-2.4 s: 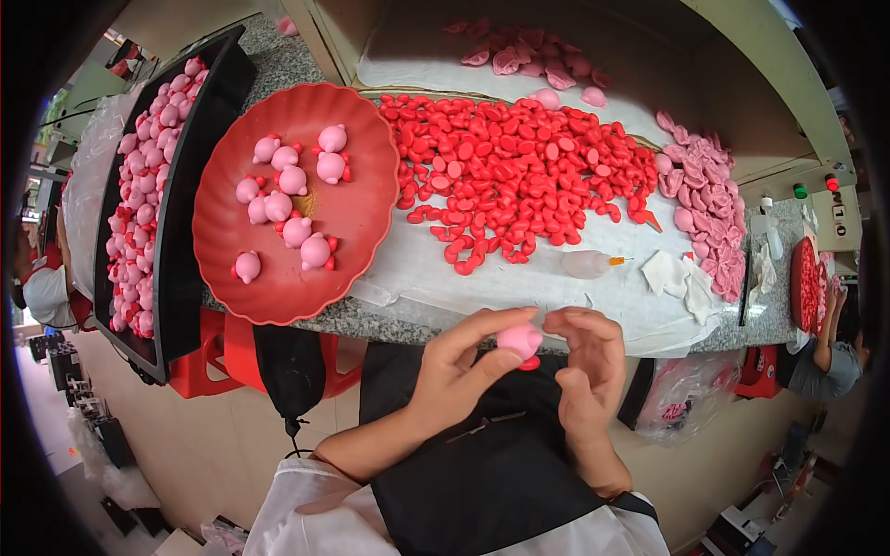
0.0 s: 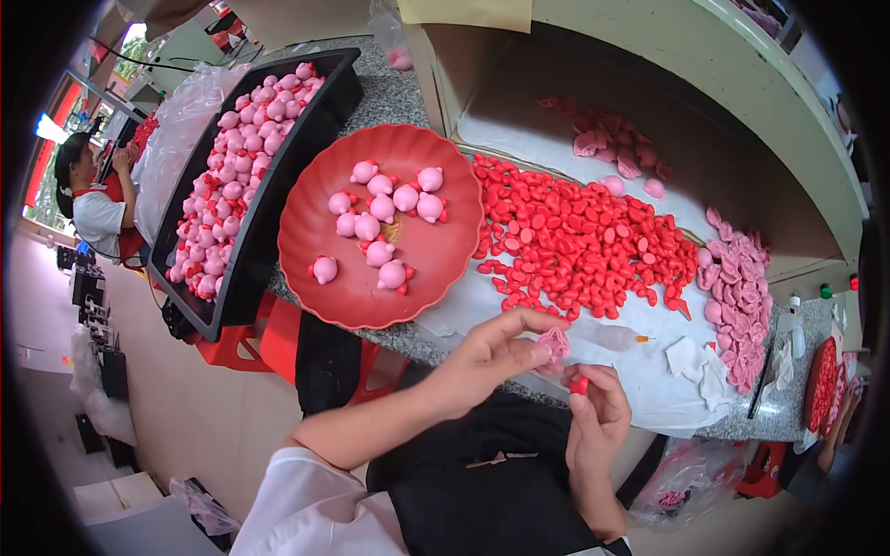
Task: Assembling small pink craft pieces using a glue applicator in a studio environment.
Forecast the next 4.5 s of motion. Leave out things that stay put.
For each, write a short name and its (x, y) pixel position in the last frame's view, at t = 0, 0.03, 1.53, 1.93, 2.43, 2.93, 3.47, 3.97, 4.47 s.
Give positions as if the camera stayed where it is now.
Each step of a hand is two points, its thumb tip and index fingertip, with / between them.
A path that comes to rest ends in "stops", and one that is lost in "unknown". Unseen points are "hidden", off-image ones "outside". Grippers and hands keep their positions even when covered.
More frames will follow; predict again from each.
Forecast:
pink hollow toy body half: (552, 347) (550, 355) (555, 391) (572, 397) (564, 382) (561, 377) (573, 405) hidden hidden
red toy foot: hidden hidden hidden hidden (561, 408) (544, 391) (550, 418) hidden hidden
red toy foot: (578, 385) (581, 387) (569, 398) (570, 413) (573, 398) (561, 398) (565, 425) hidden hidden
translucent glue bottle with orange nozzle: (615, 338) (615, 338) (615, 338) (615, 338) (615, 338) (642, 353) (667, 447) (620, 458) (619, 460)
left hand: (548, 348)/(559, 321) (545, 356)/(557, 332) (550, 392)/(560, 379) (554, 420)/(576, 380) (551, 400)/(568, 365) (535, 366)/(572, 354) (548, 394)/(588, 388) unknown
right hand: (570, 396)/(584, 372) (571, 400)/(587, 374) (558, 406)/(569, 386) (582, 403)/(579, 389) (586, 404)/(578, 373) (633, 369)/(653, 351) (670, 467)/(697, 435) (578, 494)/(643, 457) (563, 485)/(641, 456)

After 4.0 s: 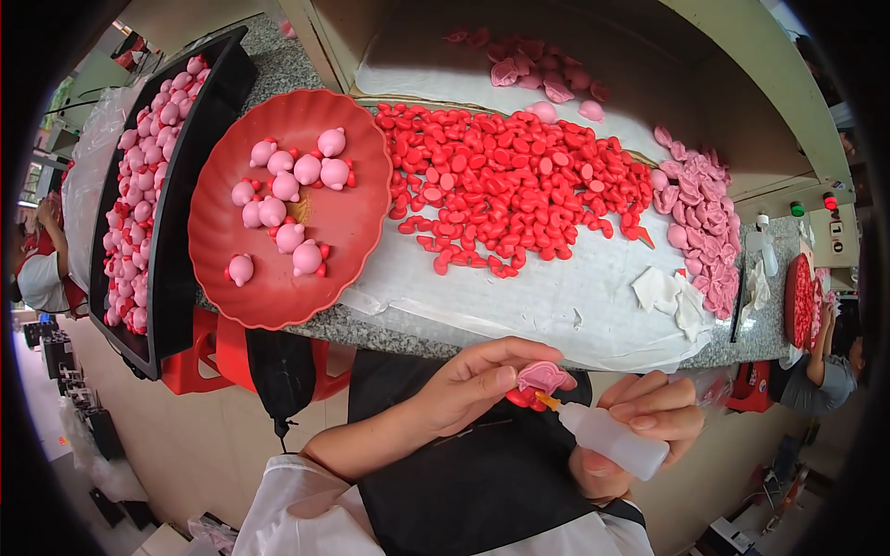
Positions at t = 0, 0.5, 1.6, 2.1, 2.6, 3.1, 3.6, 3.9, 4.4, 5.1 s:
right hand: (567, 481)/(636, 425) (548, 466)/(633, 425) (560, 481)/(636, 428) (540, 470)/(624, 430) (549, 476)/(623, 428) (541, 474)/(616, 441) (556, 470)/(633, 432) (553, 472)/(628, 430) (556, 474)/(629, 431) (565, 468)/(633, 431)

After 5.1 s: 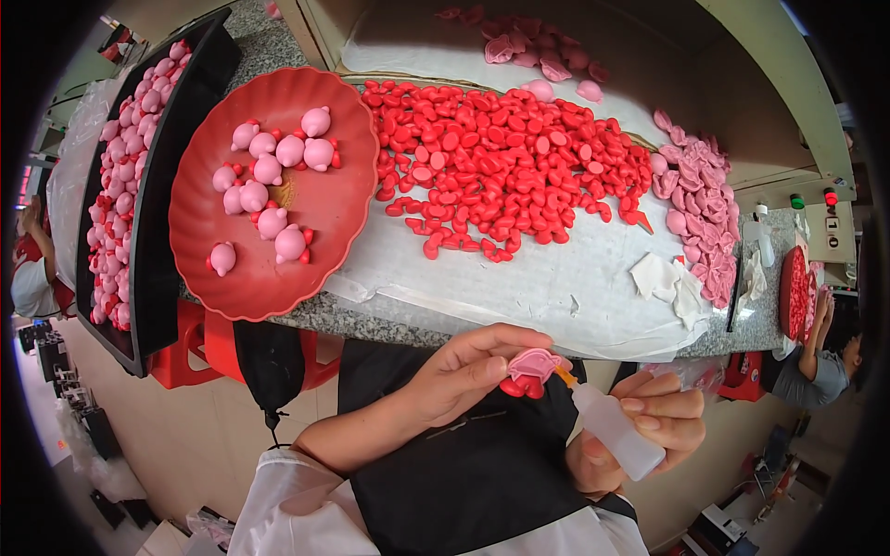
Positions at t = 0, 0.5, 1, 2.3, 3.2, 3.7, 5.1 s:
right hand: (565, 466)/(635, 426) (573, 460)/(639, 427) (598, 470)/(656, 427) (557, 467)/(635, 430) (556, 441)/(648, 415) (566, 460)/(650, 426) (573, 456)/(664, 422)

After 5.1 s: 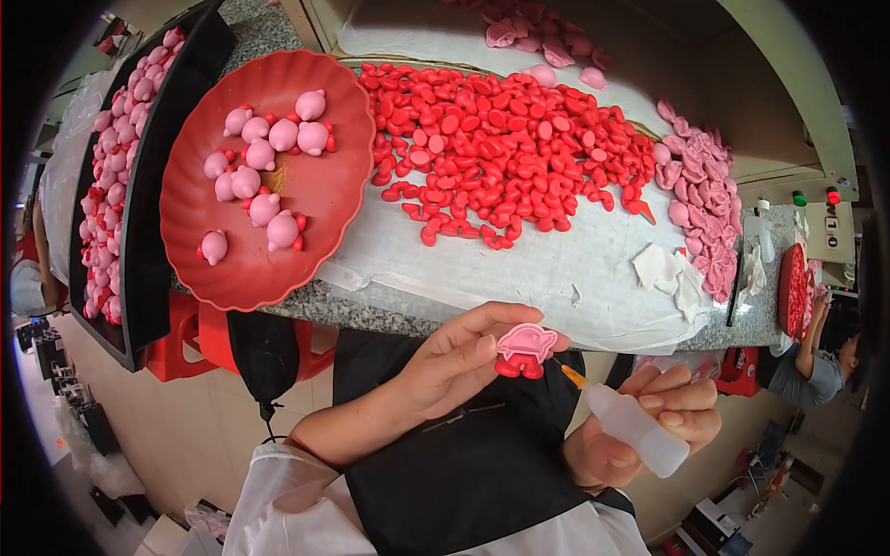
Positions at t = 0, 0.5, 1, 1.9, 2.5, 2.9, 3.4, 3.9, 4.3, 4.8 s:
pink hollow toy body half: hidden hidden hidden (532, 349) (533, 350) (534, 351) (534, 351) (529, 344) (502, 341) (512, 341)
red toy foot: hidden hidden hidden (512, 374) (512, 375) (512, 375) (514, 376) (509, 370) (486, 366) (496, 363)
red toy foot: hidden hidden hidden (533, 371) (533, 372) (533, 372) (536, 377) (530, 369) (510, 367) (519, 367)
translucent glue bottle with orange nozzle: (633, 428) (616, 437) (611, 435) (600, 430) (604, 430) (603, 431) (603, 420) (629, 414) (576, 258) (565, 262)
right hand: (576, 453)/(671, 419) (573, 473)/(647, 425) (560, 470)/(641, 426) (554, 483)/(632, 418) (561, 482)/(638, 415) (565, 484)/(639, 416) (563, 468)/(637, 408) (619, 468)/(663, 393) (559, 278)/(599, 258) (678, 224)/(693, 207)

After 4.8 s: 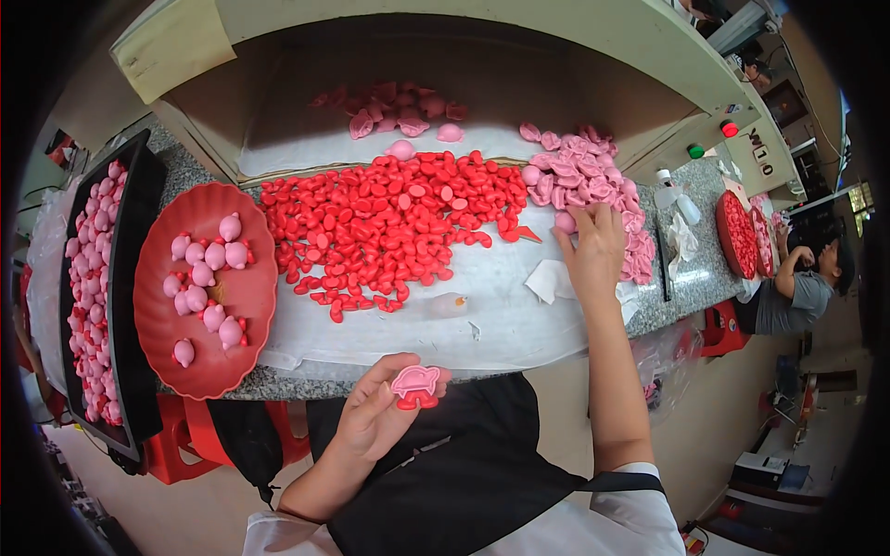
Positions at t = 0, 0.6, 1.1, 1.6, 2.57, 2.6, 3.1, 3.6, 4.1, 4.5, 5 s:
pink hollow toy body half: (414, 381) (425, 386) (445, 391) (443, 392) (455, 398) (458, 397) (443, 400) (442, 398) (444, 400) (445, 403) (426, 407)
red toy foot: (406, 402) (415, 406) (437, 411) (437, 413) (445, 418) (448, 415) (450, 414) (449, 410) (423, 404) (421, 413) hidden
red toy foot: (427, 400) (435, 406) (446, 414) (444, 416) (454, 421) (458, 419) (461, 427) (458, 424) hidden hidden hidden
pink domed toy body half: (565, 221) (513, 316) (458, 397) (455, 396) (463, 399) (465, 398) (456, 399) (456, 397) (449, 407) (449, 411) (428, 413)
left hand: (387, 390)/(411, 356) (395, 390)/(428, 362) (419, 390)/(450, 361) (422, 398)/(452, 359) (431, 403)/(460, 360) (430, 402)/(459, 359) (445, 425)/(461, 386) (441, 420)/(450, 369) (443, 422)/(439, 391) (438, 426)/(434, 408) (412, 423)/(412, 407)
right hand: (569, 230)/(578, 209) (520, 333)/(526, 305) (458, 423)/(465, 381) (457, 421)/(461, 377) (469, 423)/(457, 385) (469, 421)/(458, 384) (463, 400)/(440, 391) (469, 396)/(440, 392) (448, 415)/(450, 385) (440, 437)/(449, 392) (415, 428)/(429, 395)

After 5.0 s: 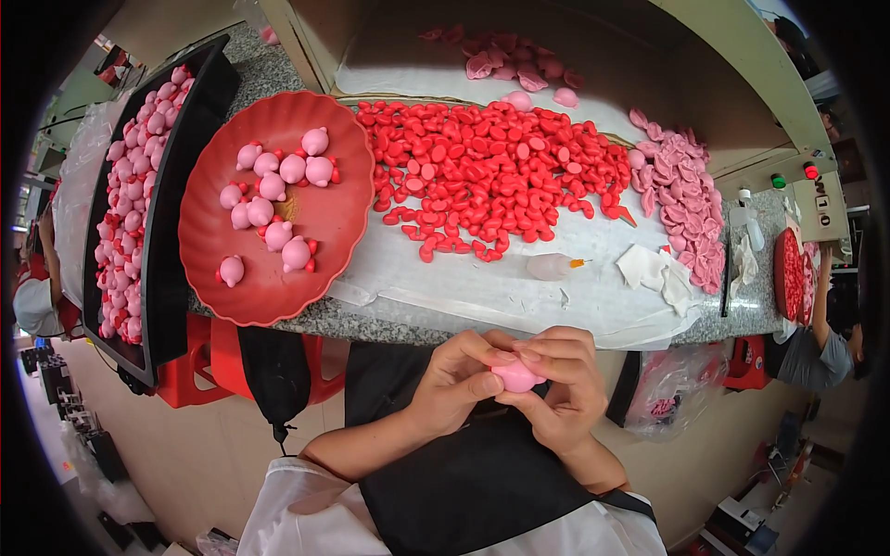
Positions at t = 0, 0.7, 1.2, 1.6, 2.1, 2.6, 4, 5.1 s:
pink hollow toy body half: (517, 370) (510, 351) (509, 360) (516, 360) (491, 360) (530, 365) (518, 338) (493, 341)
pink domed toy body half: (517, 377) (510, 358) (510, 367) (517, 367) (488, 366) (530, 370) (516, 343) (490, 347)
left hand: (498, 385)/(503, 368) (483, 354)/(494, 342) (479, 363)/(496, 350) (486, 367)/(491, 353) (452, 366)/(459, 336) (508, 381)/(510, 364) (489, 343)/(489, 322) (473, 350)/(474, 326)
right hand: (496, 391)/(526, 358) (491, 373)/(523, 343) (508, 394)/(532, 370) (520, 392)/(539, 371) (515, 391)/(520, 376) (509, 394)/(531, 347) (512, 367)/(516, 331) (750, 401)/(764, 416)

